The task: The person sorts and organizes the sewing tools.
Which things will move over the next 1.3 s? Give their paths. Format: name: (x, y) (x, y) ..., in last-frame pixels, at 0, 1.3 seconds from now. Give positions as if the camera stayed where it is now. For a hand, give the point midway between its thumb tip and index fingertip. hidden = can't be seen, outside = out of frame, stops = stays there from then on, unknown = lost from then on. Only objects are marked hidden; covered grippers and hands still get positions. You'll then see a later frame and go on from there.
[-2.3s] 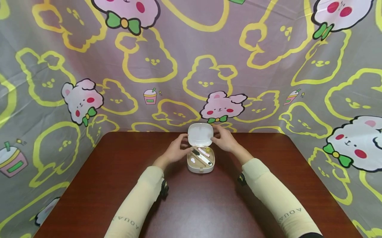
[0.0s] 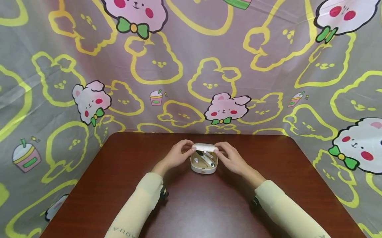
left hand: (195, 148) (202, 157)
right hand: (214, 150) (207, 161)

